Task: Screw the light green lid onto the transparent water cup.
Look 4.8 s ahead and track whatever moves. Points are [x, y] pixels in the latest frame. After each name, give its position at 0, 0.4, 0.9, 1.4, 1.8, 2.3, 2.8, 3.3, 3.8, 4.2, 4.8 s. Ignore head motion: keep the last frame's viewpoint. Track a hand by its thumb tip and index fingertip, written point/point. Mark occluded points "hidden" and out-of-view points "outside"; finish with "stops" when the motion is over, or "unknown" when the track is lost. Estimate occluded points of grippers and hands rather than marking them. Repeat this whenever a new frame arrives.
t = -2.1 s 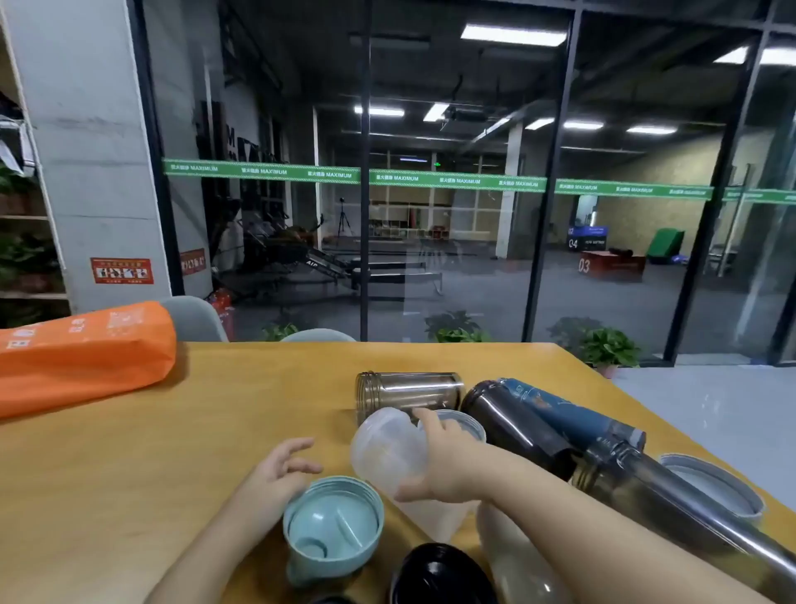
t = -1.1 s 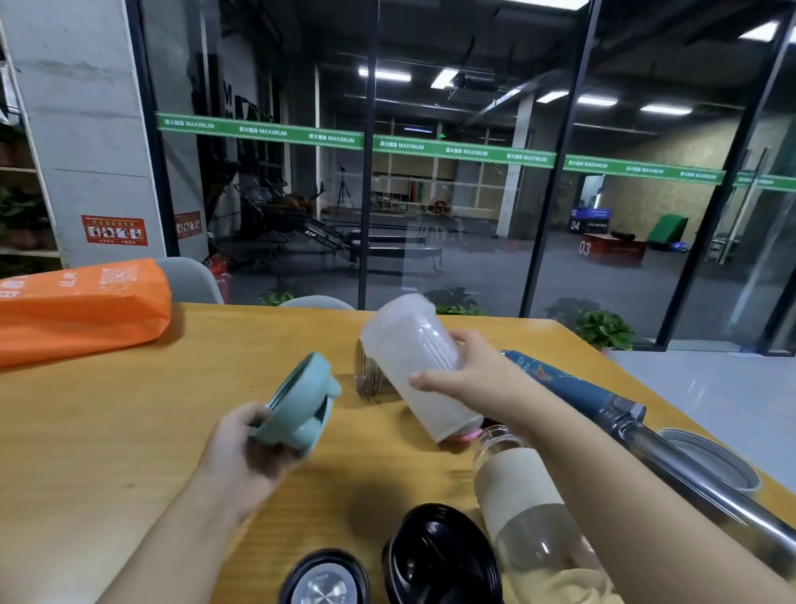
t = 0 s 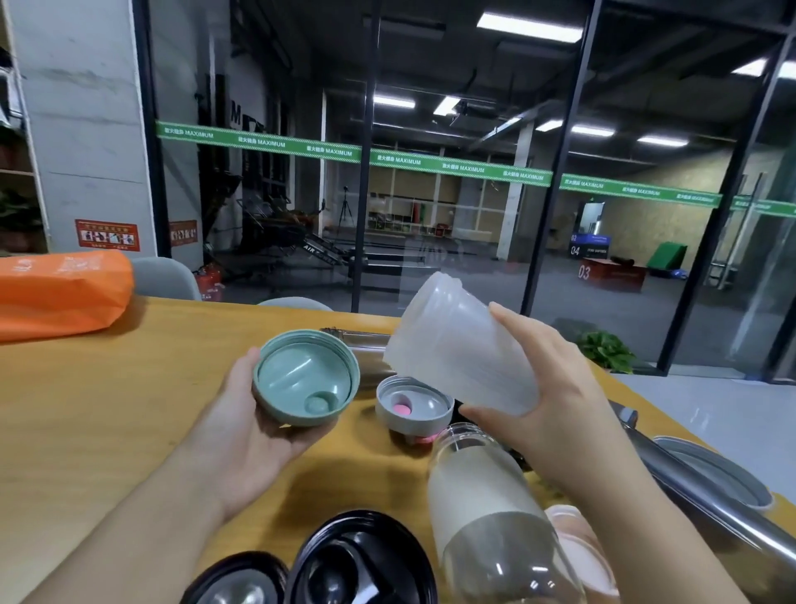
light green lid: [306, 376] [322, 361] [314, 355] [314, 362] [298, 344] [296, 376] [297, 353] [304, 349] [307, 353] stops
translucent white plastic cup: [463, 350] [448, 351] [423, 373] [424, 377] [416, 355] [403, 375] [409, 368] [420, 371] [425, 374] [422, 374] [417, 376]
left hand: [266, 348]/[311, 353] [273, 330]/[319, 329] [333, 351]/[338, 325] [363, 404]/[345, 333] [354, 418]/[325, 314] [308, 353]/[336, 346] [325, 409]/[332, 320] [343, 412]/[332, 314] [348, 394]/[338, 326] [336, 407]/[343, 324] [334, 404]/[341, 327]
right hand: [464, 415]/[486, 312] [445, 434]/[480, 330] [420, 450]/[436, 332] [417, 451]/[463, 291] [480, 336]/[458, 348] [444, 434]/[463, 316] [454, 447]/[464, 325] [474, 374]/[467, 321] [448, 436]/[470, 338] [456, 430]/[471, 328] [484, 381]/[454, 353]

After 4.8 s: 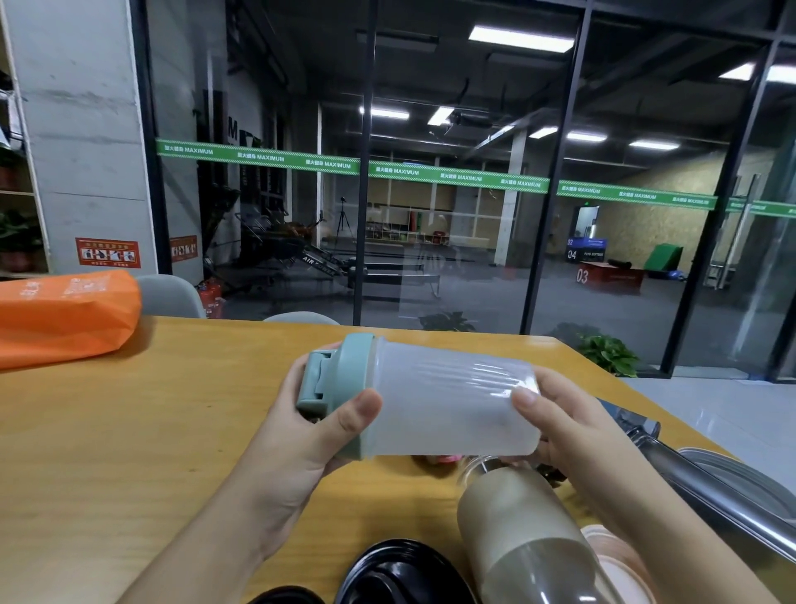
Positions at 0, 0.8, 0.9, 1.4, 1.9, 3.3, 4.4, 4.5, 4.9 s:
light green lid: [338, 386] [330, 387] [331, 387] [316, 387] [324, 394] [320, 396] [327, 391] [326, 391] [319, 393]
translucent white plastic cup: [453, 401] [442, 399] [443, 400] [429, 393] [435, 402] [428, 406] [438, 406] [437, 406] [430, 401]
left hand: [378, 438]/[368, 350] [366, 400]/[358, 347] [365, 395]/[358, 346] [341, 379]/[348, 346] [349, 385]/[353, 354] [345, 380]/[351, 358] [361, 405]/[359, 356] [361, 402]/[359, 357] [339, 380]/[352, 354]
right hand: [520, 404]/[481, 373] [524, 401]/[486, 385] [530, 395]/[498, 411] [465, 458]/[495, 331] [494, 428]/[471, 393] [496, 423]/[477, 359] [516, 403]/[480, 390] [491, 419]/[489, 345] [458, 479]/[483, 356]

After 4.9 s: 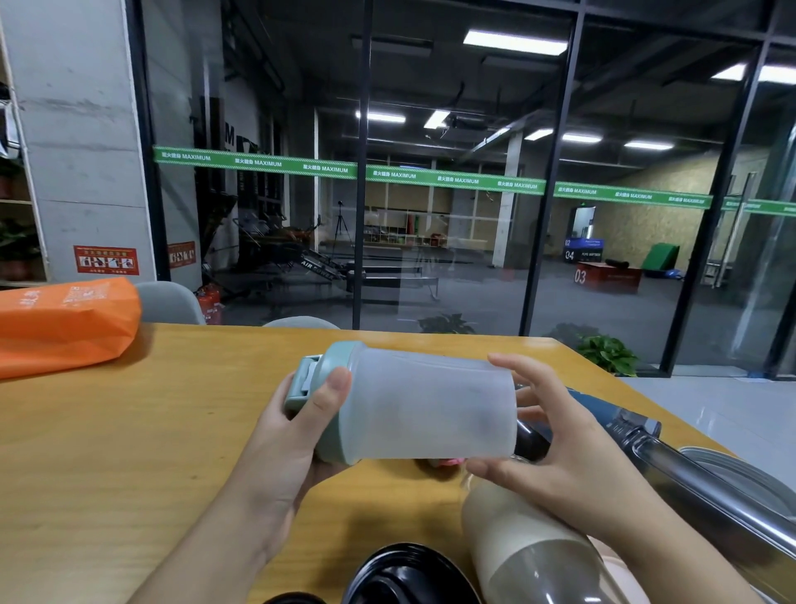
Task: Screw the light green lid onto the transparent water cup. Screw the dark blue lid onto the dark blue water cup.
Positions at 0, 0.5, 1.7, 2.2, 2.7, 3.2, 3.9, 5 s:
light green lid: [322, 399] [326, 398] [285, 361] stops
translucent white plastic cup: [432, 405] [433, 406] [309, 443] [289, 443] [280, 441] stops
dark blue lid: [294, 599] [294, 599] [294, 599] [294, 599] [294, 599] [294, 599] [299, 590] [383, 410]
left hand: [341, 386]/[353, 359] [354, 404]/[358, 358] [324, 388]/[241, 309] [312, 394]/[250, 328] [313, 413]/[202, 353] [278, 542]/[271, 471] outside/[312, 572] [409, 434]/[428, 395]
right hand: [461, 482]/[484, 359] [466, 476]/[481, 365] [482, 424]/[491, 378] [482, 426]/[488, 375] [497, 425]/[498, 387] [586, 547]/[552, 473] outside/[532, 542] [584, 402]/[557, 384]

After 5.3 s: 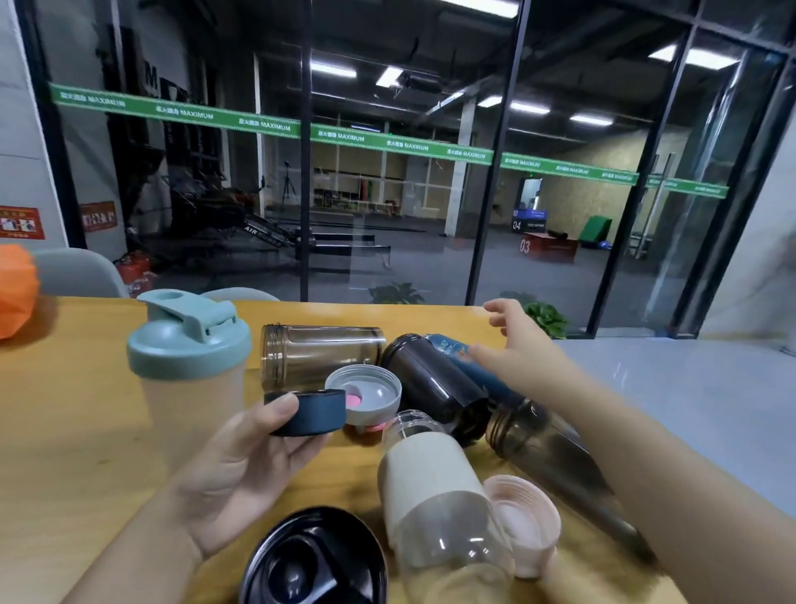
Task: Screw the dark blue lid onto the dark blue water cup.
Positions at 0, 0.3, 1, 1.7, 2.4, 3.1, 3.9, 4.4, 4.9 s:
dark blue lid: [307, 412] [295, 417] [307, 427] [305, 418] [301, 373] [287, 368] [305, 385] [314, 387] [314, 380]
dark blue patterned cup: [473, 365] [473, 365] [475, 358] [436, 289] [389, 350] [394, 380] [398, 394] stops
left hand: [299, 428]/[329, 395] [283, 409]/[305, 391] [313, 403]/[321, 404] [300, 403]/[310, 392] [326, 400]/[296, 333] [299, 378]/[310, 347] [321, 395]/[316, 357] [308, 372]/[314, 346] [338, 398]/[317, 353]
right hand: [467, 346]/[479, 303] [484, 369]/[488, 320] [481, 395]/[493, 358] [450, 340]/[469, 277] [431, 393]/[457, 312] [429, 394]/[438, 320] [440, 405]/[423, 335] [443, 407]/[424, 333] [444, 405]/[431, 328]

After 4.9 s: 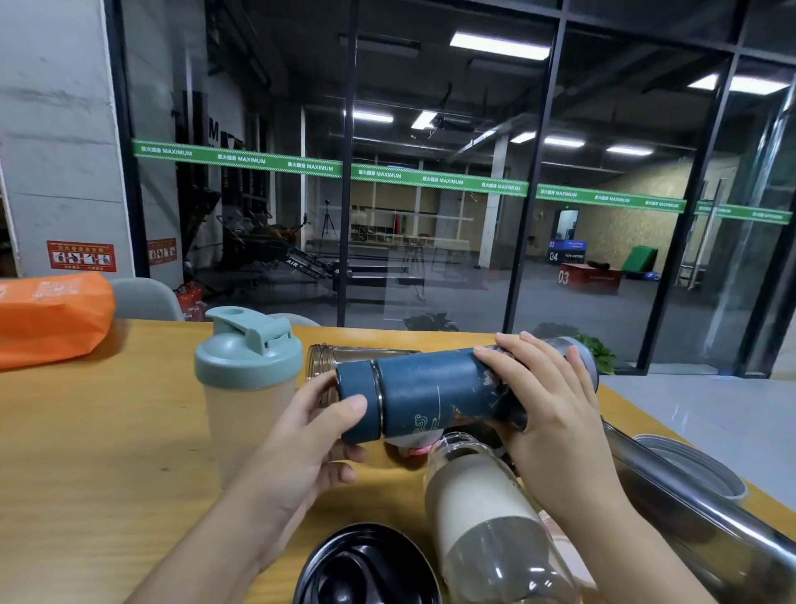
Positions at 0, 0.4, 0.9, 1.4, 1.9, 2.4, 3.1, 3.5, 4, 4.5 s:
dark blue lid: [358, 400] [363, 401] [356, 406] [363, 402] [359, 407] [367, 402] [362, 409] [372, 408] [363, 413] [366, 400]
left hand: [389, 411]/[365, 369] [354, 451]/[371, 361] [347, 377]/[359, 372] [363, 433]/[363, 356] [346, 377]/[363, 387] [373, 421]/[357, 365] [373, 403]/[372, 392] [397, 462]/[380, 369] [379, 393]/[371, 398] [396, 450]/[374, 357]
right hand: [492, 429]/[478, 346] [490, 430]/[477, 348] [492, 431]/[472, 350] [495, 430]/[478, 350] [491, 432]/[473, 351] [493, 433]/[480, 350] [494, 430]/[477, 352] [493, 427]/[478, 351] [494, 431]/[476, 352] [495, 427]/[495, 336]

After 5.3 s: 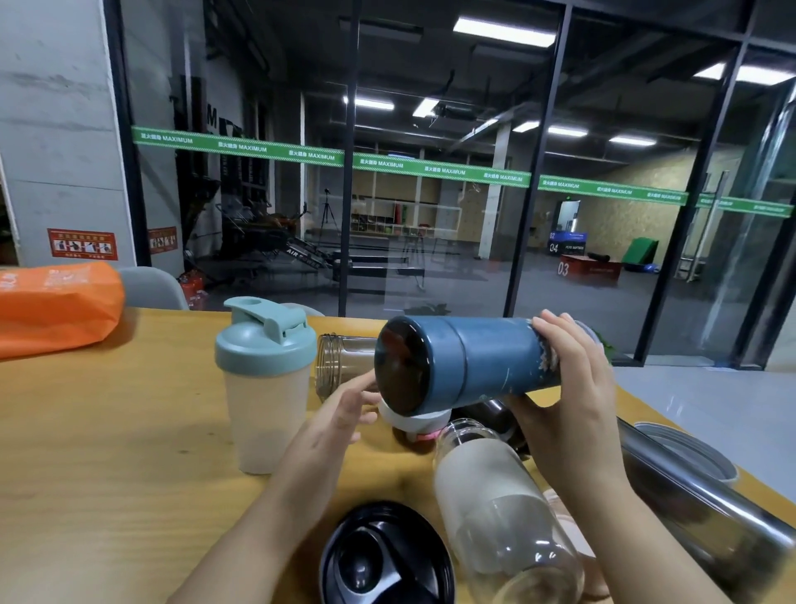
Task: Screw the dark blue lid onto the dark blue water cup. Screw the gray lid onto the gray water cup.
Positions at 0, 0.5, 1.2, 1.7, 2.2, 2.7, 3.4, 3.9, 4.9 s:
dark blue lid: [414, 365] [469, 259] [487, 240] [506, 260] stops
dark blue patterned cup: [509, 356] [497, 311] [492, 302] [501, 316] [501, 319] [500, 319] [499, 327] stops
gray lid with pink cap: [415, 422] [415, 422] [415, 422] [415, 422] [404, 423] [398, 432] [391, 446] [390, 420] [389, 401]
tall smoky gray cup: [693, 508] [693, 508] [693, 508] [693, 508] [693, 508] [693, 508] [693, 508] [693, 508] [652, 485]
left hand: [353, 396]/[391, 367] [382, 395]/[374, 377] [378, 399]/[369, 380] [387, 422]/[399, 392] [382, 419]/[382, 425] [370, 429]/[368, 402] [352, 425]/[357, 405] [364, 435]/[376, 408] [375, 417]/[387, 395]
right hand: [500, 394]/[529, 319] [474, 349]/[500, 294] [471, 325]/[504, 303] [474, 340]/[507, 333] [472, 342]/[510, 335] [468, 343]/[508, 339] [511, 328]/[553, 322] [595, 416]/[601, 369] [688, 570]/[725, 481]

